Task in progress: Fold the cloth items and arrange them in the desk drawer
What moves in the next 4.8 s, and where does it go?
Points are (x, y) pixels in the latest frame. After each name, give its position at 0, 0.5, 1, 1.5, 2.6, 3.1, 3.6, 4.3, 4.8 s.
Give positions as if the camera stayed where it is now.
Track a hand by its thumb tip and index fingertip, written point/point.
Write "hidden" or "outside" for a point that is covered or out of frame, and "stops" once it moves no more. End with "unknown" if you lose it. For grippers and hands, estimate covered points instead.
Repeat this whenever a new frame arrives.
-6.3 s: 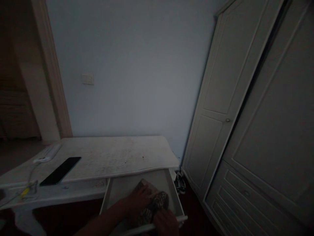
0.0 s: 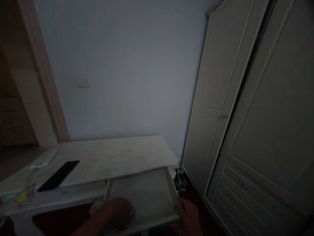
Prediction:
patterned beige and brown cloth: (117, 216) (167, 206) (123, 220) (126, 217) (132, 215) (135, 212) (136, 212) (138, 212) hidden
left hand: (125, 230)/(125, 220) (175, 217)/(176, 204) (125, 235)/(134, 211) (122, 230)/(133, 206) (136, 230)/(137, 211) (140, 227)/(141, 202) unknown
right hand: (169, 223)/(173, 207) (172, 227)/(172, 205) (170, 225)/(173, 208) (170, 224)/(174, 208) (170, 224)/(174, 210) (170, 225)/(174, 210) (160, 223)/(166, 212) (156, 203)/(163, 200) (158, 201)/(164, 198)

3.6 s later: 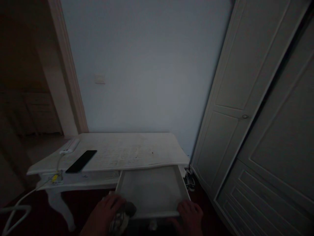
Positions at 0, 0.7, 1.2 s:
white desk drawer: (153, 191) (150, 187) (151, 185)
right hand: (169, 218)/(175, 208) (166, 198)/(173, 197) (167, 196)/(174, 195)

